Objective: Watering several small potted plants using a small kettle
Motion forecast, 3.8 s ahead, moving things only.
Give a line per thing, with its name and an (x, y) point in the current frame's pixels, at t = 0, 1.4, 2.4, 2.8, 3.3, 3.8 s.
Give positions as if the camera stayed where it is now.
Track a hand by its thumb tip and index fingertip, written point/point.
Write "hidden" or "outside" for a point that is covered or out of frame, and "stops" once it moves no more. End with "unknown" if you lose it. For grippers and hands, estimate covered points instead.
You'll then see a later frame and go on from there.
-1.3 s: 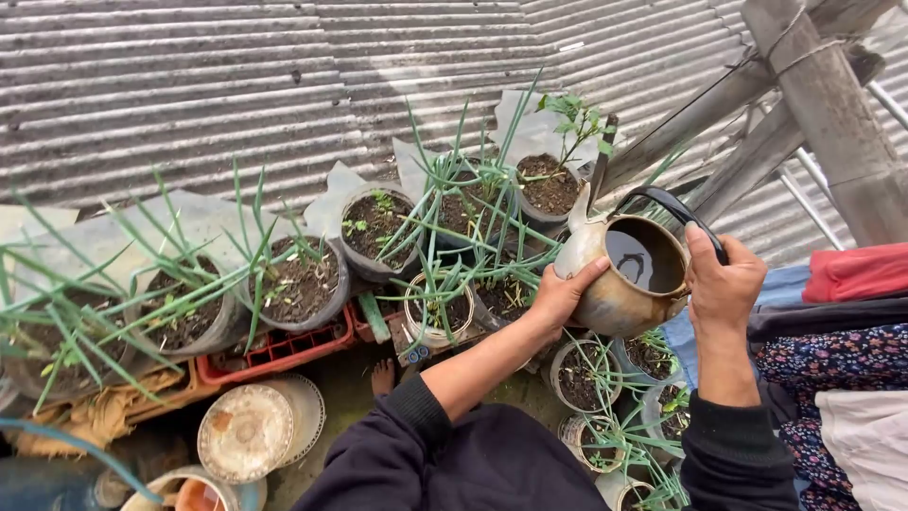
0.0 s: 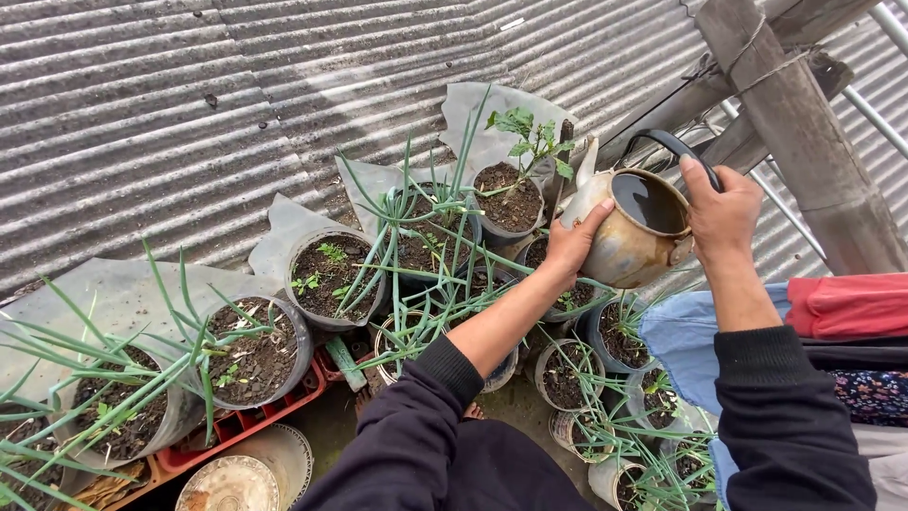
stained metal kettle with black handle: (633, 230) (628, 240) (656, 243) (653, 254) (640, 239) (649, 237)
left hand: (608, 204)/(577, 213) (605, 220)/(571, 228) (634, 220)/(594, 224) (630, 234)/(592, 238) (617, 215)/(581, 228) (628, 211)/(588, 222)
right hand: (684, 158)/(714, 204) (679, 178)/(704, 219) (712, 187)/(733, 230) (708, 202)/(728, 245) (689, 176)/(715, 216) (702, 176)/(724, 218)

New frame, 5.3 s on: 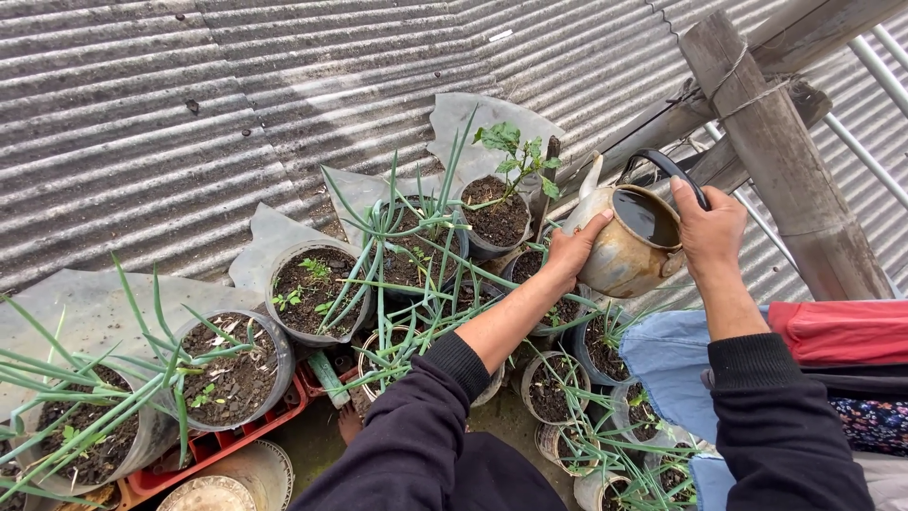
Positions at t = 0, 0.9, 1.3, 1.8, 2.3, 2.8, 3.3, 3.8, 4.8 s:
stained metal kettle with black handle: (629, 241) (607, 225) (595, 225) (587, 241) (608, 280) (648, 270) (631, 220) (627, 240) (610, 246)
left hand: (607, 214)/(571, 228) (587, 193)/(544, 216) (577, 197)/(537, 218) (578, 223)/(536, 232) (600, 265)/(550, 255) (628, 254)/(589, 249) (624, 190)/(573, 206) (617, 209)/(574, 225) (603, 211)/(555, 229)
right hand: (675, 180)/(700, 220) (647, 165)/(655, 191) (633, 166)/(641, 190) (630, 193)/(636, 217) (667, 248)/(669, 285) (711, 214)/(723, 256) (685, 151)/(691, 188) (677, 179)/(683, 215) (652, 186)/(655, 218)

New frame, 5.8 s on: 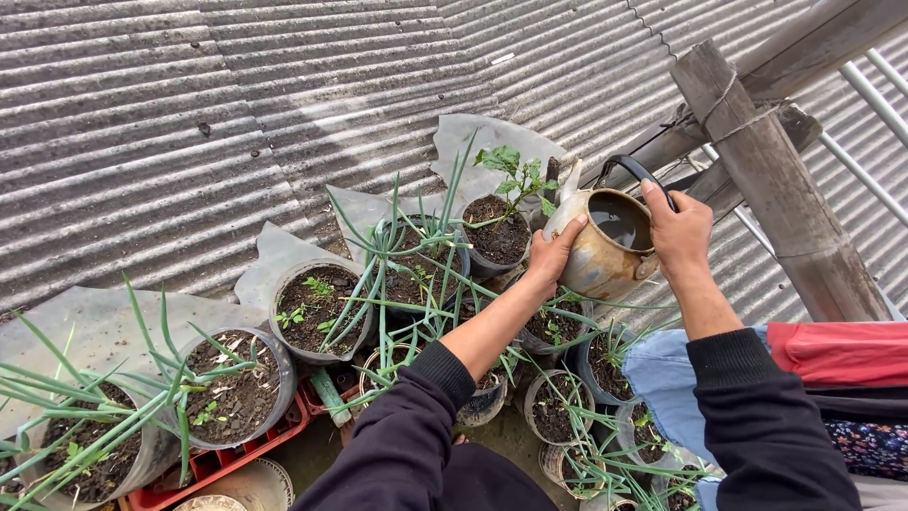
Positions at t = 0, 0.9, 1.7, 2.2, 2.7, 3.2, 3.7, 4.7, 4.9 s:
stained metal kettle with black handle: (606, 244) (586, 220) (587, 228) (604, 221) (593, 219) (601, 228) (581, 232) (602, 289) (611, 292)
left hand: (591, 213)/(547, 228) (572, 194)/(529, 214) (572, 200)/(528, 225) (597, 187)/(551, 209) (578, 191)/(537, 212) (590, 197)/(547, 218) (567, 203)/(526, 226) (591, 265)/(545, 274) (603, 267)/(559, 276)
right hand: (648, 187)/(652, 218) (620, 158)/(627, 185) (611, 168)/(621, 196) (638, 160)/(643, 185) (621, 164)/(628, 188) (632, 172)/(636, 193) (606, 174)/(615, 198) (629, 241)/(638, 269) (642, 244)/(650, 271)

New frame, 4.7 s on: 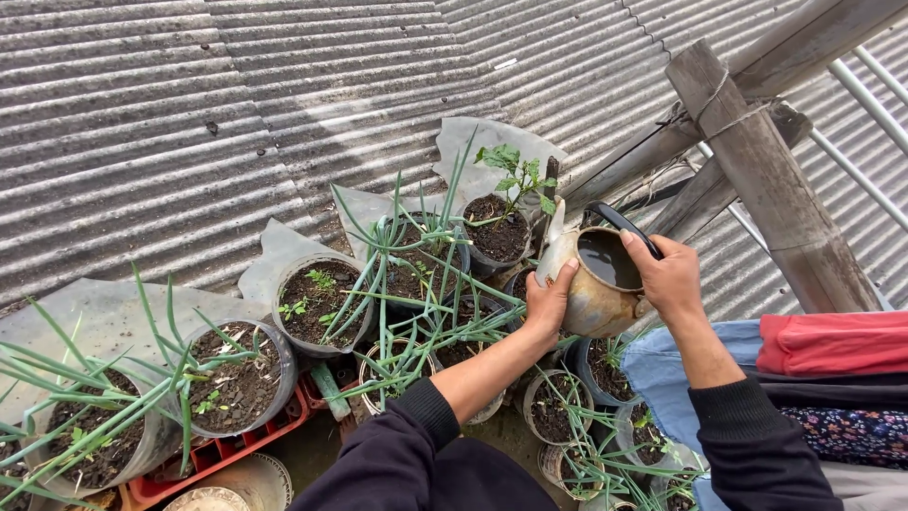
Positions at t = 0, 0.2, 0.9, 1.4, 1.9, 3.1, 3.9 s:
stained metal kettle with black handle: (597, 282) (606, 286) (627, 260) (614, 248) (599, 254) (596, 228) (580, 254)
left hand: (585, 257)/(542, 269) (598, 259)/(555, 271) (614, 234)/(570, 245) (604, 217)/(560, 230) (587, 224)/(544, 242) (579, 196)/(540, 218) (569, 231)/(527, 240)
right hand: (624, 236)/(632, 263) (637, 239)/(645, 266) (661, 214)/(666, 238) (648, 199)/(651, 222) (624, 202)/(630, 224) (625, 169)/(630, 192) (611, 209)/(615, 232)

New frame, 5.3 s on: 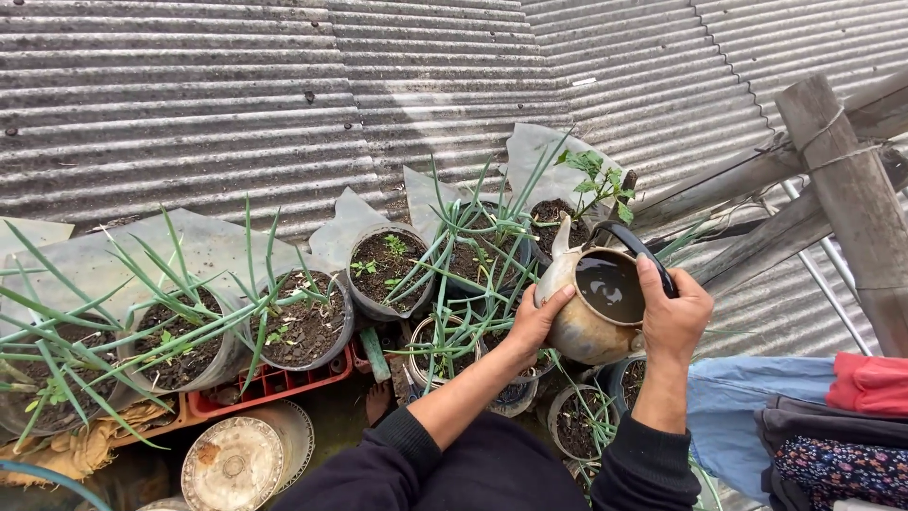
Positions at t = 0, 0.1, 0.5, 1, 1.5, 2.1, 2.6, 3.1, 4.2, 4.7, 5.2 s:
stained metal kettle with black handle: (594, 305) (587, 302) (565, 301) (574, 301) (552, 302) (570, 320) (588, 323) (582, 331) (599, 299) (591, 317) (599, 312)
left hand: (583, 282)/(542, 283) (573, 279)/(533, 282) (550, 278)/(511, 283) (557, 276)/(522, 281) (533, 284)/(499, 287) (553, 300)/(515, 301) (574, 298)/(536, 298) (571, 309)/(527, 308) (586, 273)/(549, 275) (579, 289)/(538, 294) (586, 286)/(545, 288)
right hand: (642, 260)/(646, 281) (630, 255)/(634, 278) (599, 251)/(605, 272) (613, 247)/(617, 267) (583, 255)/(589, 272) (601, 272)/(607, 291) (622, 277)/(626, 297) (616, 289)/(621, 306) (635, 251)/(638, 270) (625, 271)/(628, 288) (637, 267)/(640, 286)

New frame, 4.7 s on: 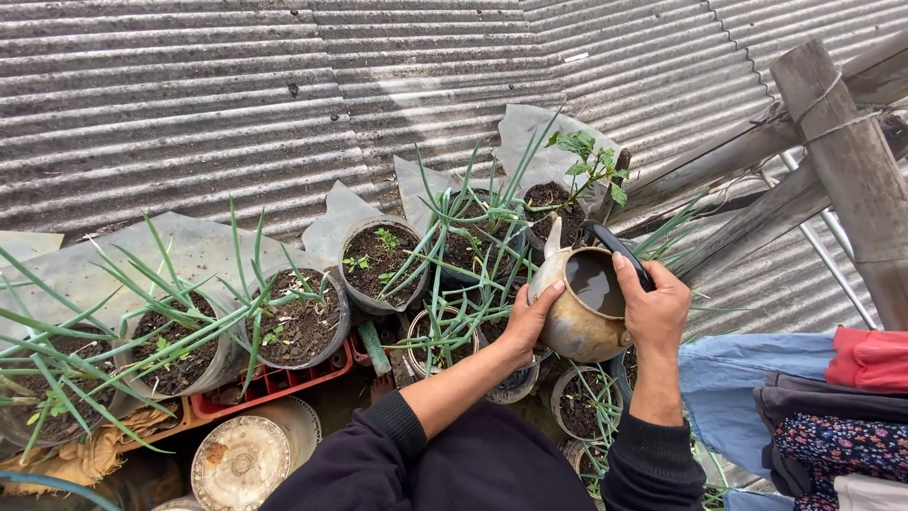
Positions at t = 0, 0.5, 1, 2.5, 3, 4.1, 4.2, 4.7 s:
stained metal kettle with black handle: (585, 304) (593, 298) (597, 289) (557, 272) (564, 272) (583, 245) (585, 243) (577, 239)
left hand: (571, 277)/(532, 282) (578, 273)/(538, 276) (585, 260)/(545, 264) (542, 252)/(500, 263) (548, 249)/(507, 259) (568, 217)/(527, 232) (570, 216)/(530, 230) (562, 213)/(522, 228)
right hand: (616, 255)/(621, 273) (629, 251)/(633, 270) (635, 239)/(639, 256) (583, 220)/(589, 236) (591, 219)/(596, 236) (610, 189)/(614, 207) (614, 187)/(619, 203) (604, 185)/(610, 202)

